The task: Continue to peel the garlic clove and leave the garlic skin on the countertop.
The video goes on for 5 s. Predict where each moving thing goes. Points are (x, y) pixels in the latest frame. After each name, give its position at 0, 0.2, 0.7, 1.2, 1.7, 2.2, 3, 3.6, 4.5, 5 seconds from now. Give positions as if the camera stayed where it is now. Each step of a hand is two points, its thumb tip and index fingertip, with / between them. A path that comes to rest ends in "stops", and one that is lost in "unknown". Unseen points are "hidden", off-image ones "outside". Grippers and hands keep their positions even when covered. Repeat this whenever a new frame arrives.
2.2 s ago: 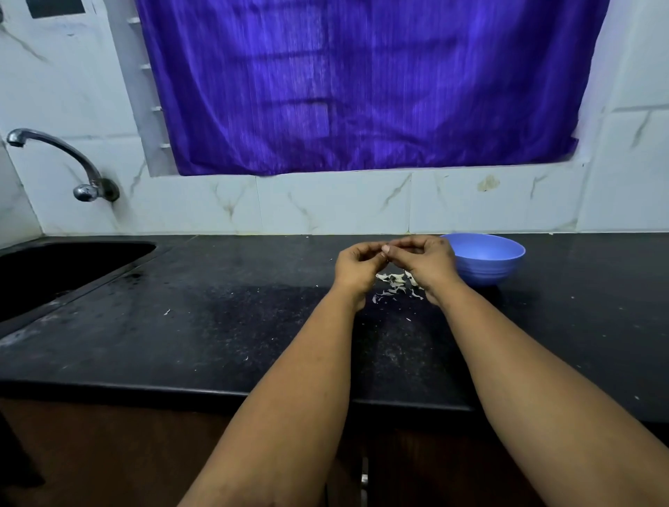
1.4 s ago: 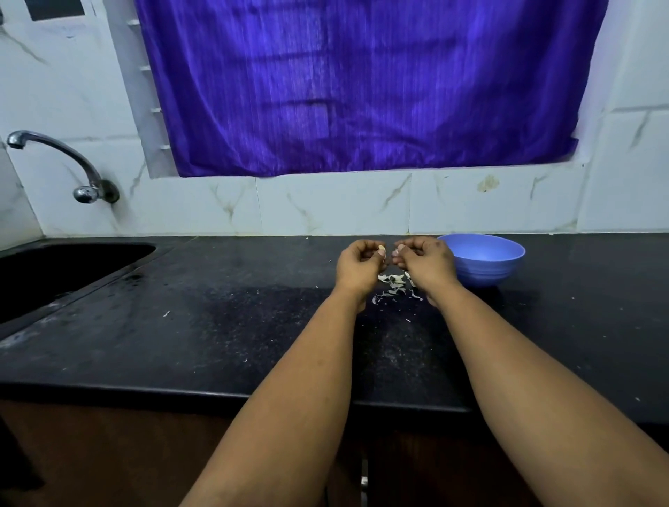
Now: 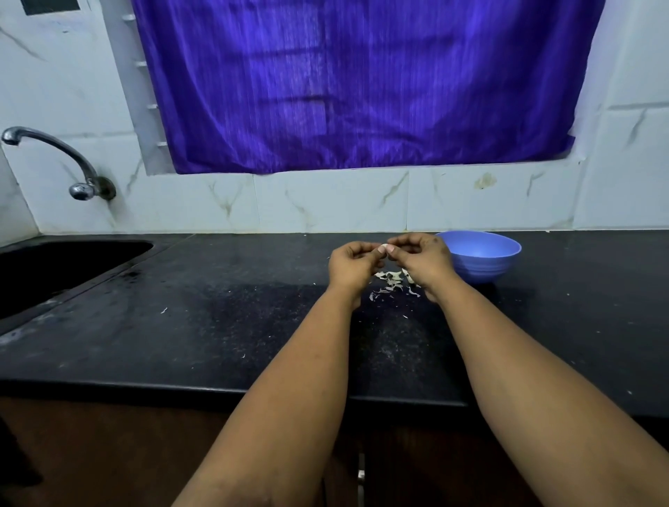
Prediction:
right hand: (386, 249)/(387, 245) (388, 250)/(389, 249) (390, 250)/(388, 249) (390, 251)/(387, 256) (384, 253)/(388, 262) (390, 248)/(390, 254) (382, 248)/(389, 239) (382, 250)/(392, 241) (384, 251)/(397, 230) (387, 248)/(401, 226)

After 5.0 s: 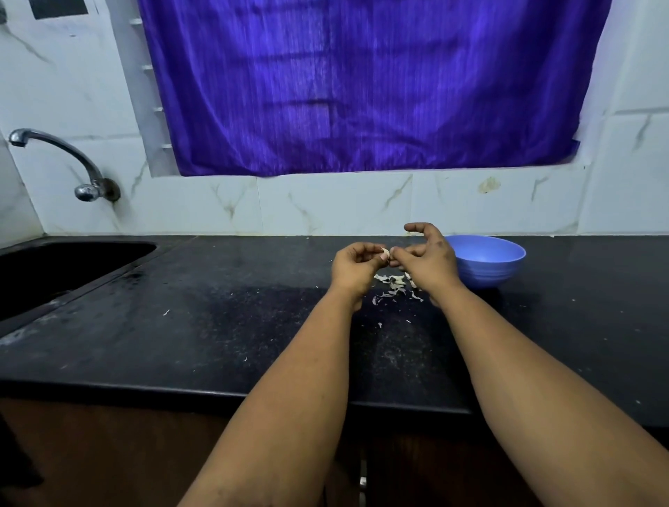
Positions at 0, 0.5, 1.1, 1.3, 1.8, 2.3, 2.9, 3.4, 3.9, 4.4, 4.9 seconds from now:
right hand: (390, 252)/(404, 230) (390, 257)/(403, 232) (392, 252)/(395, 240) (411, 248)/(398, 246) (386, 249)/(386, 244) (391, 258)/(391, 256) (393, 244)/(389, 247) (390, 249)/(389, 251) (394, 246)/(393, 248) (404, 244)/(403, 242) (399, 249)/(397, 237)

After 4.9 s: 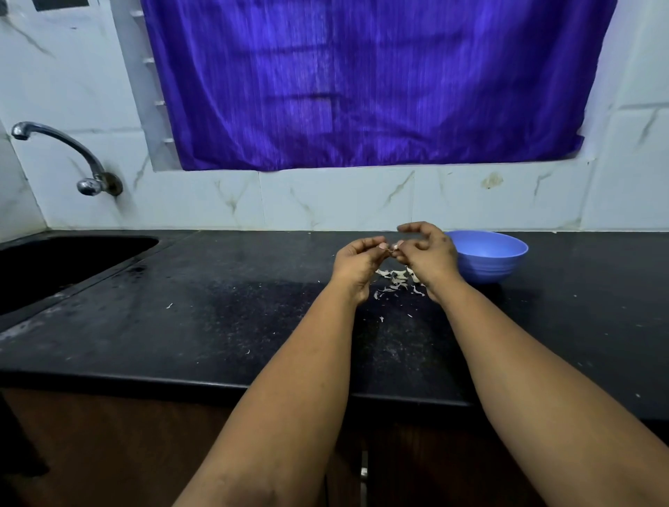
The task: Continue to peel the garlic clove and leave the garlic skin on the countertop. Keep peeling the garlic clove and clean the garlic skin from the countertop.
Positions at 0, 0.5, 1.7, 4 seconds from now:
right hand: (401, 244)/(399, 232) (385, 245)/(389, 246) (392, 249)/(394, 254) (389, 248)/(389, 248)

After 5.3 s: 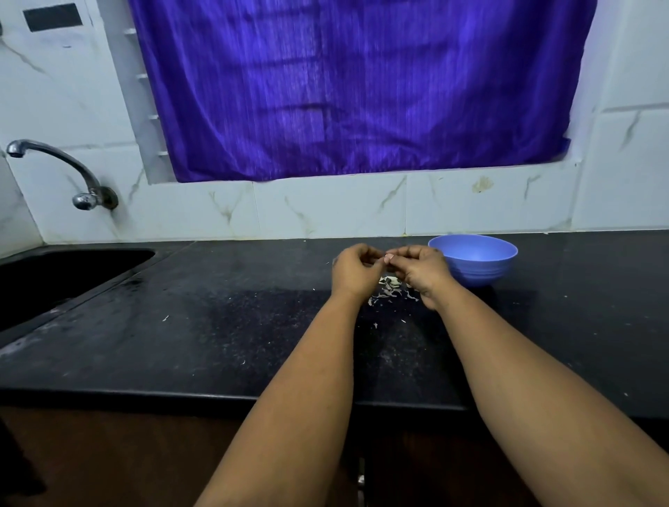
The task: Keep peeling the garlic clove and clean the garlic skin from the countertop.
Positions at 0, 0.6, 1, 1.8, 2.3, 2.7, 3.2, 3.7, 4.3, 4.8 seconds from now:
left hand: (387, 256)/(381, 257) (372, 261)/(375, 265) (375, 260)/(376, 265) (387, 260)/(391, 262) (380, 256)/(385, 261) (379, 255)/(372, 266) (377, 258)/(380, 260) (383, 255)/(380, 260) (380, 258)/(375, 269) (379, 257)/(375, 267)
right hand: (386, 258)/(387, 257) (386, 258)/(385, 257) (382, 257)/(382, 257) (390, 251)/(387, 256) (396, 240)/(388, 255) (383, 256)/(378, 257) (380, 249)/(376, 253) (383, 254)/(383, 253) stops

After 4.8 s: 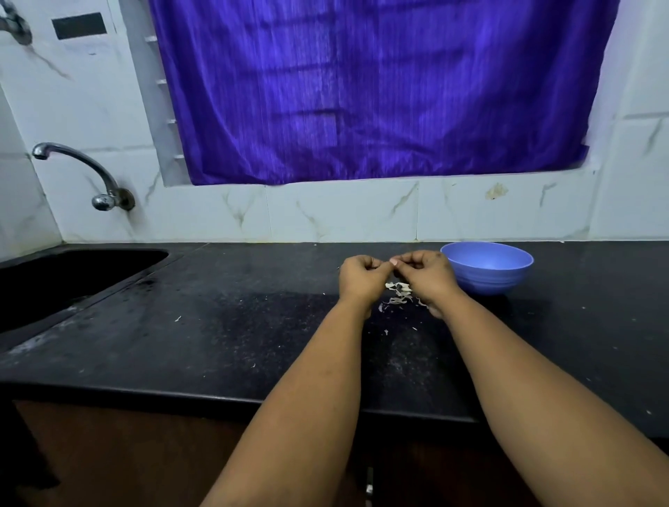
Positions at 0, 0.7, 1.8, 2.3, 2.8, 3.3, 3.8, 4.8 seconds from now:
right hand: (391, 262)/(390, 263) (389, 266)/(387, 266) (395, 259)/(395, 260) (396, 256)/(395, 262) (402, 267)/(401, 270) (397, 268)/(399, 272) (397, 266)/(403, 270) (392, 258)/(397, 264)

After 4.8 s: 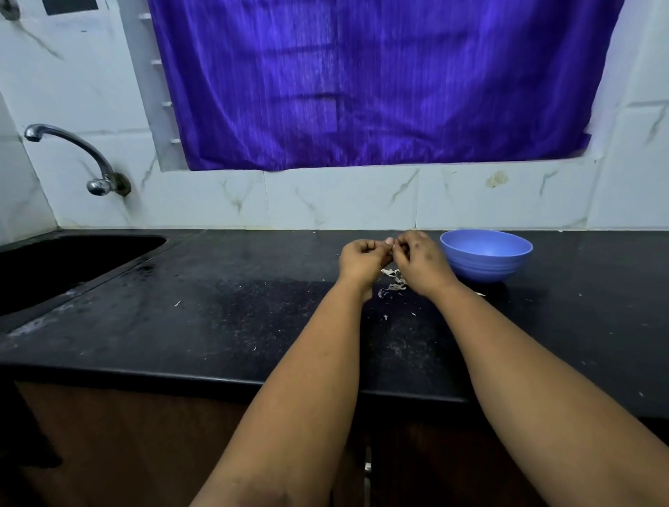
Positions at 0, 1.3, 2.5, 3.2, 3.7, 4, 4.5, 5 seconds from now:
garlic clove: (390, 243) (393, 244) (397, 245) (393, 243) (395, 242) (389, 246) (393, 258) (397, 256)
left hand: (392, 242)/(391, 251) (386, 244)/(391, 246) (400, 248)/(397, 246) (392, 242)/(392, 246) (391, 244)/(394, 242) (387, 247)/(391, 244) (394, 260)/(394, 255) (397, 254)/(393, 249)
right hand: (393, 244)/(397, 251) (393, 245)/(397, 249) (400, 243)/(400, 245) (395, 242)/(397, 248) (397, 239)/(393, 251) (415, 239)/(405, 256) (427, 253)/(412, 251) (415, 242)/(414, 238)

